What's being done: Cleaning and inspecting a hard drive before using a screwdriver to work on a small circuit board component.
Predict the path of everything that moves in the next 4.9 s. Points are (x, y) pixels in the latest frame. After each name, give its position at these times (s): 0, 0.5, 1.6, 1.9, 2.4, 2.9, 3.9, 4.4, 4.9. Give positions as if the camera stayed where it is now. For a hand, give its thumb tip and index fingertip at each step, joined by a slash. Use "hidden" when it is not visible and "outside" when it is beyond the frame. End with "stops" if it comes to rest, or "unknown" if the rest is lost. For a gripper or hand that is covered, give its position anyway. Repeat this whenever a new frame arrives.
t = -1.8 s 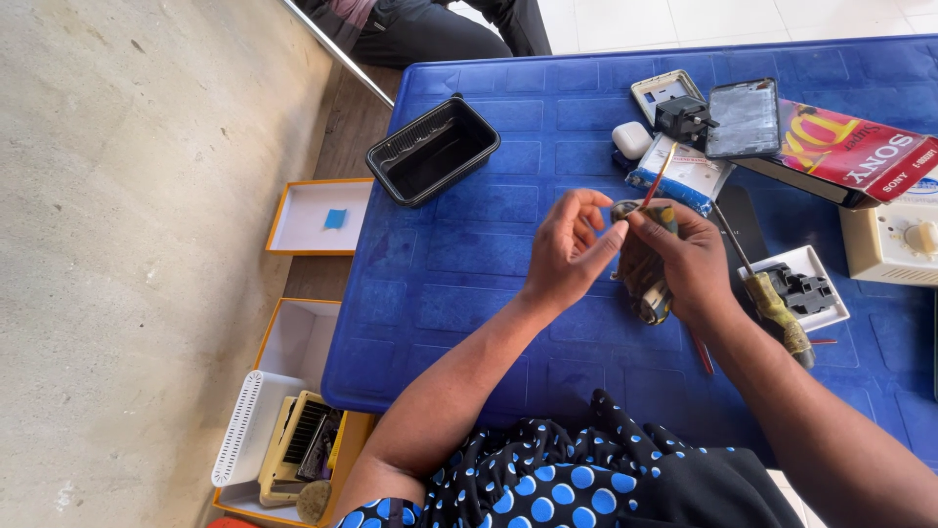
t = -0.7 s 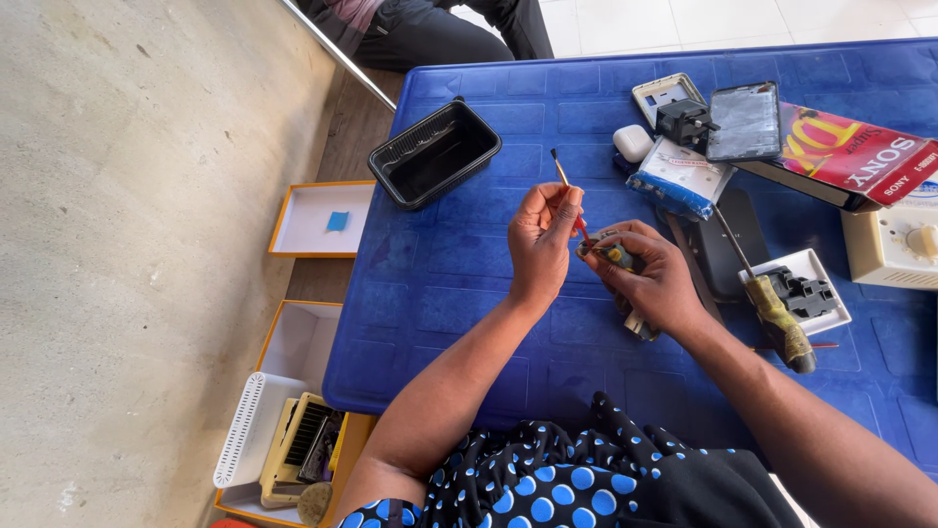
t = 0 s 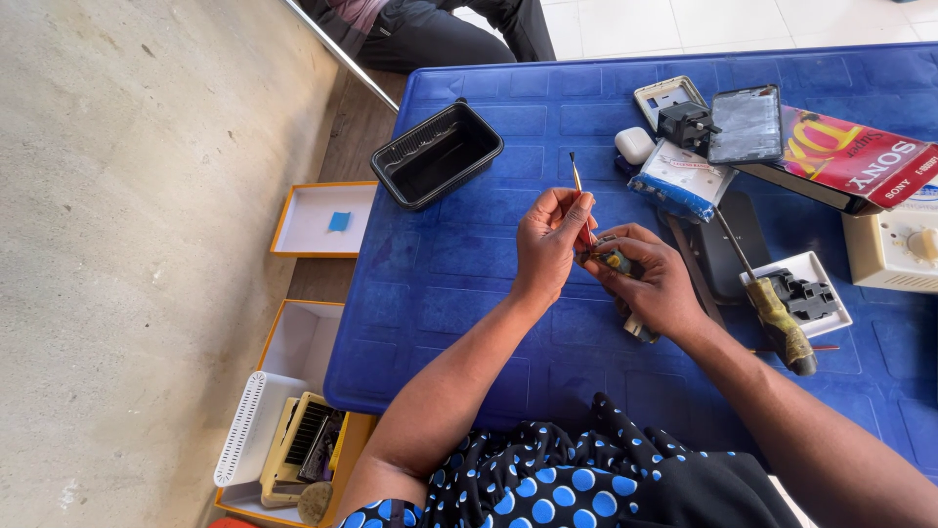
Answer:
small red-handled paintbrush: (582, 201) (582, 203) (597, 208) (606, 215) (604, 210) (590, 204) (565, 192) (622, 228) (633, 231)
dark yellow-patterned cloth: (624, 282) (624, 282) (641, 269) (638, 278) (634, 284) (626, 291) (630, 283) (647, 269) (649, 269)
left hand: (587, 197)/(589, 204) (583, 194)/(593, 203) (592, 203)/(602, 207) (614, 216)/(612, 215) (611, 216)/(611, 211) (592, 204)/(607, 201) (567, 188)/(580, 181) (635, 242)/(640, 199) (635, 247)/(632, 186)
right hand: (590, 270)/(588, 258) (593, 267)/(590, 260) (629, 225)/(625, 219) (611, 246)/(612, 228) (606, 253)/(605, 245) (605, 258)/(597, 254) (614, 242)/(605, 243) (656, 212)/(643, 210) (650, 216)/(639, 218)

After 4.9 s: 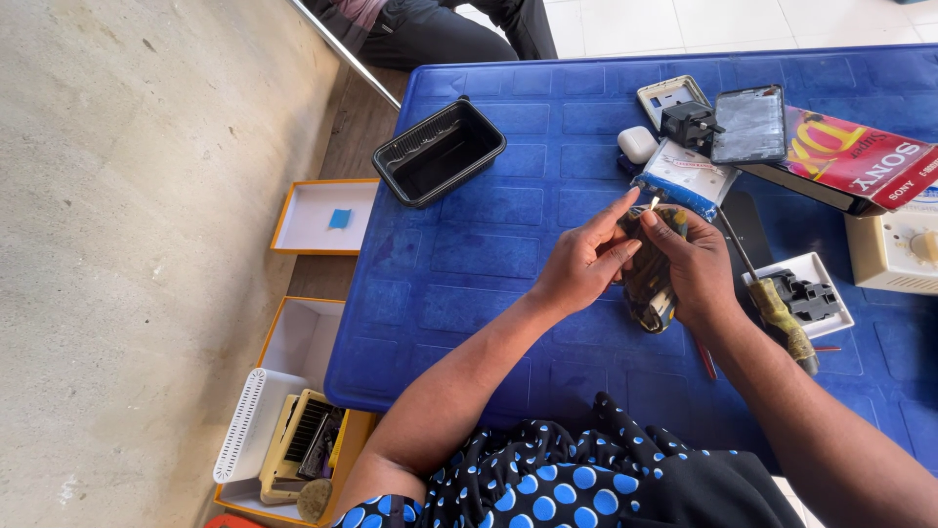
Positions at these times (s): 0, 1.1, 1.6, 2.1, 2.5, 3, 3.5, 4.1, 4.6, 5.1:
small red-handled paintbrush: (635, 230) (645, 214) (641, 230) (650, 218) (657, 226) (658, 199) (619, 222) (571, 208) (566, 203) (625, 231)
dark yellow-patterned cloth: (651, 268) (654, 266) (667, 251) (653, 265) (665, 254) (647, 266) (632, 280) (619, 285) (626, 283) (644, 267)
left hand: (637, 247)/(634, 186) (637, 248)/(618, 175) (633, 243)/(620, 176) (638, 254)/(622, 177) (642, 253)/(629, 185) (633, 249)/(620, 178) (633, 229)/(626, 208) (572, 193)/(587, 200) (566, 191)/(581, 197) (629, 238)/(632, 190)
right hand: (652, 215)/(641, 217) (652, 216)/(643, 216) (690, 191)/(676, 195) (658, 210)/(647, 212) (676, 198)/(668, 205) (646, 216)/(637, 218) (609, 252)/(607, 248) (585, 273)/(588, 268) (598, 256)/(594, 256) (644, 215)/(637, 210)

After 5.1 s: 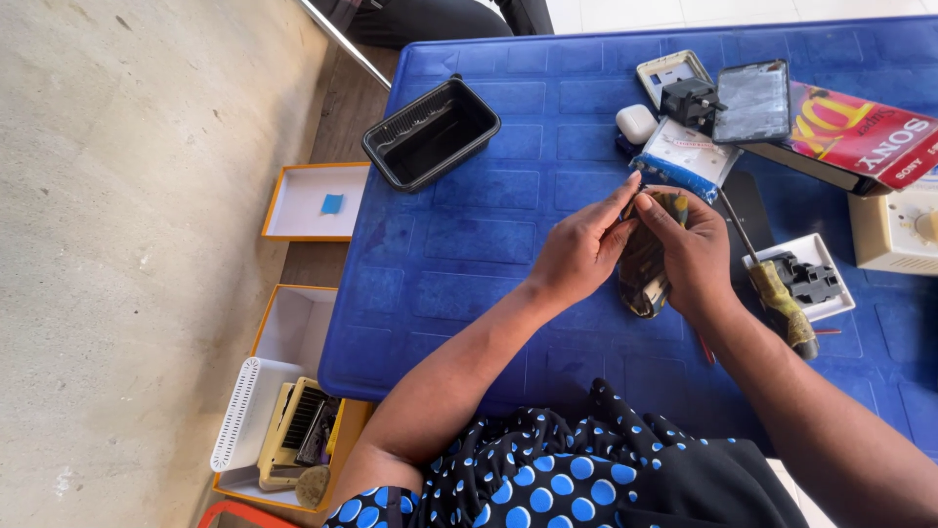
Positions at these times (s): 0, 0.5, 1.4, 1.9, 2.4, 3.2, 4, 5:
small red-handled paintbrush: (627, 217) (631, 219) (632, 222) (619, 234) (616, 212) (593, 206) (606, 191) (593, 187)
dark yellow-patterned cloth: (646, 254) (649, 253) (651, 249) (657, 242) (636, 266) (626, 278) stops
left hand: (631, 224)/(635, 173) (637, 228)/(633, 163) (638, 234)/(626, 162) (635, 228)/(631, 167) (619, 203)/(622, 198) (608, 197)/(595, 193) (617, 207)/(613, 200) (608, 199)/(603, 196)
right hand: (647, 200)/(640, 195) (649, 200)/(643, 196) (658, 197)/(647, 194) (678, 184)/(667, 181) (620, 226)/(622, 210) (590, 253)/(591, 246) (612, 234)/(598, 228) (624, 217)/(601, 230)

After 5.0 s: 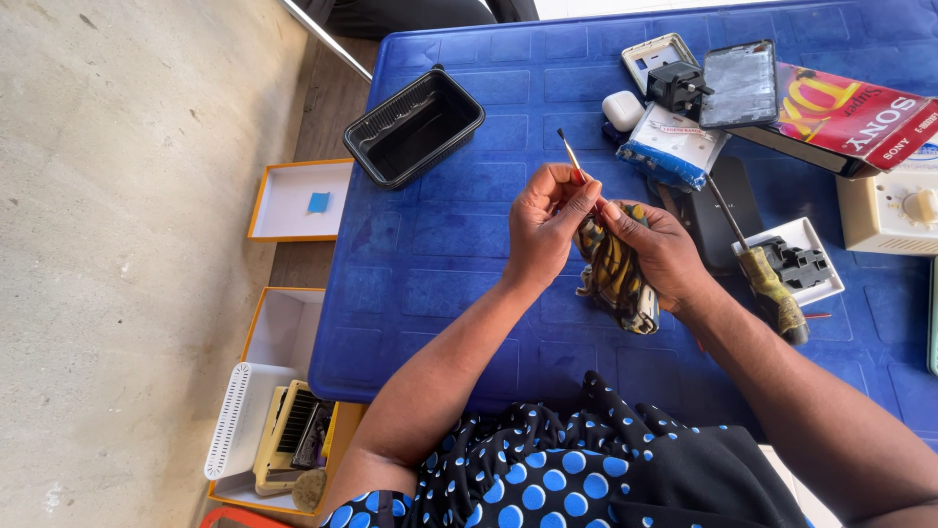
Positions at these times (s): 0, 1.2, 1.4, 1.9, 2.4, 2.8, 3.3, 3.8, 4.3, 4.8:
small red-handled paintbrush: (580, 176) (583, 182) (578, 181) (589, 188) (628, 210) (630, 207) (638, 204) (654, 185) (646, 197) (662, 179)
dark yellow-patterned cloth: (619, 268) (624, 263) (620, 266) (631, 246) (637, 240) (641, 241) (651, 229) (635, 245) (653, 228) (643, 236)
left hand: (596, 187)/(591, 185) (599, 190)/(592, 187) (588, 182)/(583, 180) (594, 188)/(586, 150) (623, 227)/(643, 186) (629, 227)/(635, 174) (628, 224)/(631, 180) (623, 220)/(616, 166) (625, 221)/(619, 158) (625, 226)/(617, 155)
right hand: (614, 205)/(591, 220) (627, 194)/(607, 202) (621, 200)/(603, 210) (649, 177)/(625, 196) (656, 176)/(635, 185) (654, 177)/(642, 194) (678, 164)/(664, 180) (639, 187)/(625, 189) (681, 159)/(665, 163) (657, 173)/(647, 179)

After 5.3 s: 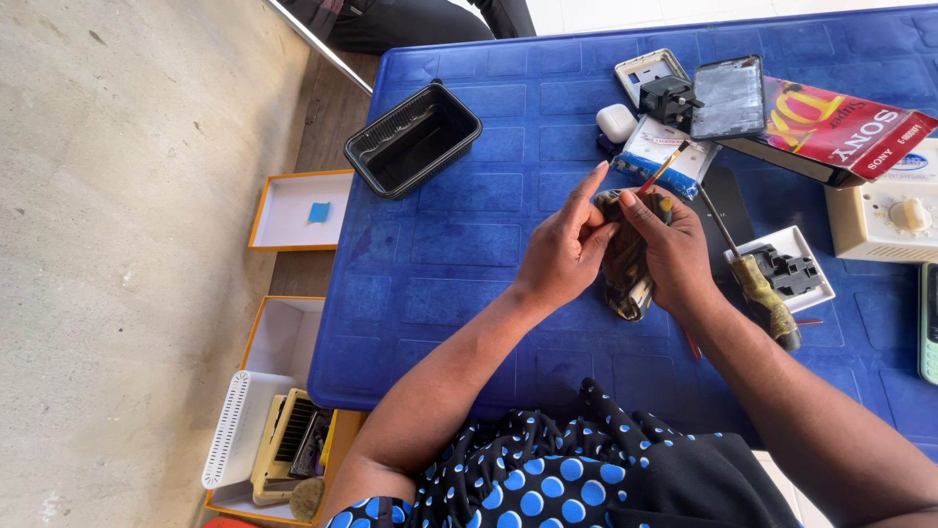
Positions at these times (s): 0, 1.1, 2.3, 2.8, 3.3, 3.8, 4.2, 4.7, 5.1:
small red-handled paintbrush: (651, 182) (650, 183) (575, 203) (559, 197) (565, 189) (556, 187) (586, 201) (599, 207) (611, 212)
dark yellow-patterned cloth: (627, 255) (630, 254) (613, 275) (611, 274) (612, 272) (616, 273) (632, 249) (630, 237) (621, 228)
left hand: (615, 230)/(600, 162) (619, 230)/(606, 163) (585, 192)/(586, 192) (568, 184)/(565, 187) (572, 186)/(577, 187) (563, 177)/(570, 191) (594, 196)/(596, 181) (613, 226)/(625, 184) (601, 208)/(606, 177)
right hand: (633, 195)/(622, 197) (631, 197)/(623, 197) (572, 252)/(581, 254) (573, 252)/(577, 251) (582, 239)/(584, 246) (582, 241)/(585, 241) (634, 193)/(627, 195) (649, 204)/(634, 188) (642, 195)/(627, 182)

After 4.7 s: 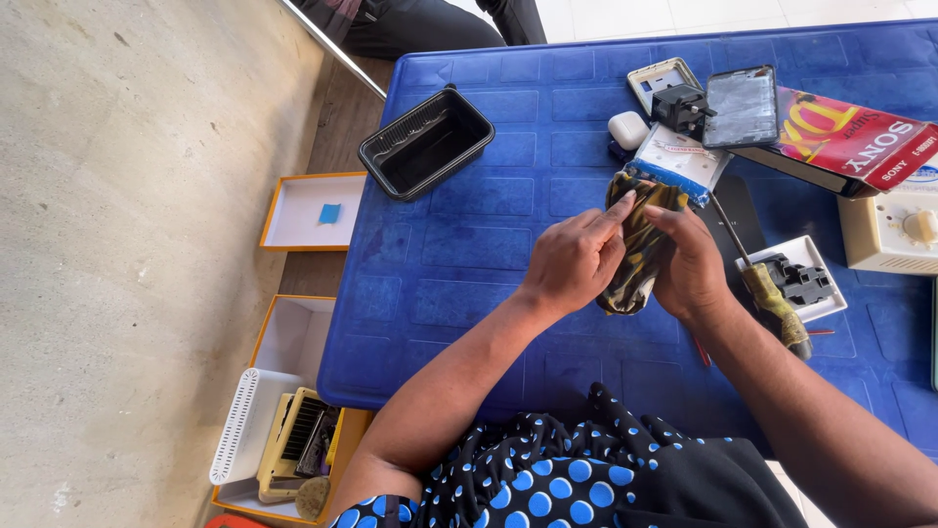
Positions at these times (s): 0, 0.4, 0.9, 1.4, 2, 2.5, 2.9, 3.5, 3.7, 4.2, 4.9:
small red-handled paintbrush: (608, 213) (619, 218) (634, 224) (642, 212) (630, 205) (601, 218) (576, 207) (556, 201) stops
dark yellow-patterned cloth: (638, 243) (629, 234) (648, 243) (654, 235) (629, 260) (621, 277) stops
left hand: (621, 232)/(635, 191) (610, 214)/(615, 183) (624, 232)/(642, 197) (625, 228)/(630, 196) (618, 221)/(606, 189) (611, 207)/(606, 207) (578, 186)/(581, 189) (547, 172)/(549, 181) (541, 170)/(550, 183) (540, 169)/(564, 195) (550, 170)/(568, 198)
right hand: (657, 211)/(643, 195) (651, 202)/(636, 188) (661, 196)/(652, 186) (679, 185)/(668, 178) (626, 220)/(622, 206) (594, 245)/(596, 227) (584, 261)/(586, 244) stops

